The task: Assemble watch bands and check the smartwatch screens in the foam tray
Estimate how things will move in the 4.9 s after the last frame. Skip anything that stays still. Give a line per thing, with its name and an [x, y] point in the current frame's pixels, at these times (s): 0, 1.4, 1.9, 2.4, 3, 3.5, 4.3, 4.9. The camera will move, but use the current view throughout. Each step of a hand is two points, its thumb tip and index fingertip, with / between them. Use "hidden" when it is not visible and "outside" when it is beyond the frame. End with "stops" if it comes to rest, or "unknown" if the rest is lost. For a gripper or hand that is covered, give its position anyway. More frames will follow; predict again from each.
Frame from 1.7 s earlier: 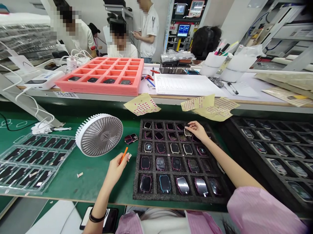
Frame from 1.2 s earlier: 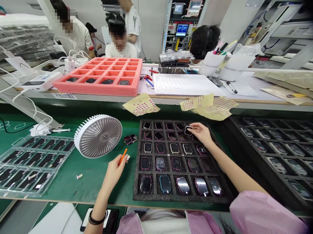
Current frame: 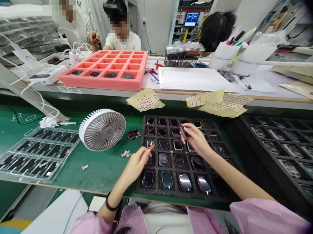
orange pry tool: [150, 149] [167, 145] [154, 143] [121, 151] [129, 149] [159, 149] [172, 148] [172, 148]
purple smartwatch: [183, 133] hidden [167, 147] [208, 122] [209, 126] stops
purple smartwatch: [213, 136] [213, 136] [213, 136] [213, 135] [213, 135] [197, 134] [177, 146] [178, 146]
left hand: [148, 152]/[149, 158] [166, 147]/[166, 159] [160, 145]/[155, 153] [125, 151]/[122, 152] [130, 151]/[132, 152] [157, 152]/[160, 155] [171, 151]/[173, 162] [171, 150]/[171, 162]
right hand: [185, 129]/[184, 126] [166, 134]/[167, 140] [171, 134]/[170, 136] [203, 122]/[201, 119] [210, 129]/[213, 132] [198, 129]/[197, 125] [170, 139]/[169, 143] [173, 136]/[175, 142]

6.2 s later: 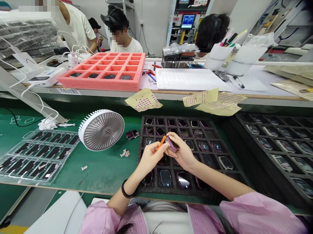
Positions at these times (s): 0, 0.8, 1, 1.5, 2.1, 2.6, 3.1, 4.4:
orange pry tool: [161, 142] [125, 154] [124, 153] [136, 152] [169, 145] stops
purple smartwatch: [172, 144] [209, 131] [209, 132] [209, 133] stops
purple smartwatch: [198, 134] [198, 134] [198, 134] [200, 132] [174, 143] [174, 142] [174, 142] [176, 144]
left hand: [169, 144]/[166, 154] [128, 155]/[125, 161] [128, 153]/[126, 157] [137, 153]/[137, 158] [168, 146]/[170, 156] [168, 147]/[170, 157] stops
right hand: [168, 136]/[167, 138] [204, 129]/[205, 130] [196, 131]/[200, 133] [194, 132]/[199, 133] [171, 134]/[172, 137] [169, 133]/[172, 137] [169, 133]/[171, 138] [170, 135]/[174, 141]

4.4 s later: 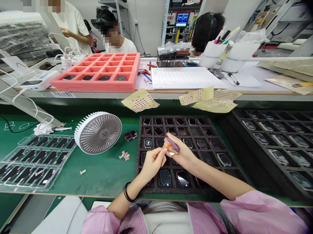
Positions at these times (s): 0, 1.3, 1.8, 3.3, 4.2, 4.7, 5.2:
orange pry tool: [168, 146] [130, 150] [127, 153] [160, 146] [158, 144] [128, 151] [144, 146]
purple smartwatch: [173, 145] [195, 127] [196, 131] stops
purple smartwatch: [182, 132] [182, 132] [182, 132] [164, 142] [166, 142] [183, 128] hidden
left hand: [167, 149]/[169, 158] [137, 150]/[133, 158] [133, 152]/[130, 161] [159, 148]/[161, 157] [159, 146]/[159, 156] [134, 151]/[130, 159] [144, 148]/[146, 151]
right hand: [167, 135]/[172, 141] [194, 126]/[193, 124] [192, 130]/[192, 128] [159, 134]/[159, 136] [160, 136]/[162, 140] [179, 125]/[179, 126] [166, 129]/[169, 129]

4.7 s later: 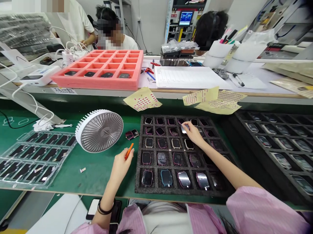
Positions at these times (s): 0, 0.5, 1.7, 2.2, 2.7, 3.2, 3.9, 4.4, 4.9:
orange pry tool: [129, 150] [146, 146] [158, 141] [130, 149] [136, 146] [153, 140] [153, 140] [146, 139] [121, 151]
purple smartwatch: [173, 132] [173, 130] [165, 140] [175, 129] [174, 131] [172, 134] stops
purple smartwatch: [160, 131] [160, 131] [160, 131] [160, 131] [159, 131] [155, 137] [157, 139] [153, 140] [158, 129]
left hand: [135, 150]/[131, 158] [145, 148]/[148, 150] [160, 141]/[160, 152] [134, 149]/[132, 158] [137, 147]/[139, 152] [151, 142]/[154, 150] [153, 142]/[154, 152] [150, 140]/[149, 148] [125, 150]/[124, 155]
right hand: [181, 125]/[181, 127] [168, 129]/[171, 129] [161, 134]/[162, 137] [173, 126]/[173, 126] [156, 130]/[161, 131] [152, 132]/[153, 132] [153, 133]/[157, 139] [152, 134]/[151, 133] [154, 131]/[154, 130]

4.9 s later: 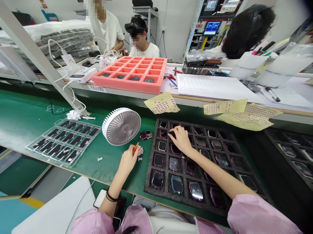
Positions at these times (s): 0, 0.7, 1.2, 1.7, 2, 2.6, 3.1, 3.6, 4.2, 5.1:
orange pry tool: [135, 148] [147, 146] [152, 144] [160, 138] [160, 139] [153, 135] [140, 144] [141, 146] [161, 144] [157, 140]
left hand: [139, 148]/[138, 152] [146, 149]/[149, 152] [151, 146]/[153, 150] [160, 139]/[159, 149] [158, 140]/[159, 150] [158, 136]/[157, 145] [144, 145]/[141, 152] [143, 146]/[144, 152] [161, 146]/[163, 154] [162, 141]/[159, 150]
right hand: [168, 134]/[168, 133] [157, 135]/[160, 129] [158, 135]/[158, 131] [160, 131]/[160, 133] [160, 130]/[161, 134] [158, 132]/[159, 134] [161, 129]/[162, 128] [159, 146]/[161, 144] [163, 135]/[164, 139] [161, 138]/[159, 138]

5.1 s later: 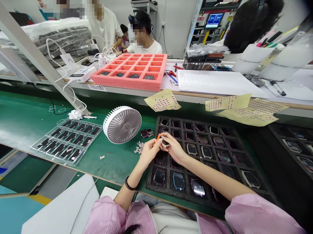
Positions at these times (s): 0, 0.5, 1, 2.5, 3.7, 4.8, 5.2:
orange pry tool: [158, 138] [141, 146] [154, 144] [175, 146] [149, 145] [183, 147] [186, 149]
purple smartwatch: hidden hidden [176, 145] [177, 146] [182, 139] [178, 144] [178, 144]
left hand: [163, 139]/[160, 148] [146, 146]/[144, 153] [154, 146]/[157, 150] [174, 147]/[173, 159] [157, 144]/[153, 151] [181, 149]/[182, 156] [183, 151]/[184, 160]
right hand: [162, 136]/[160, 136] [162, 141]/[162, 140] [172, 145]/[177, 146] [173, 137]/[173, 142] [178, 139]/[177, 137] [190, 140]/[188, 140] [189, 139]/[189, 142]

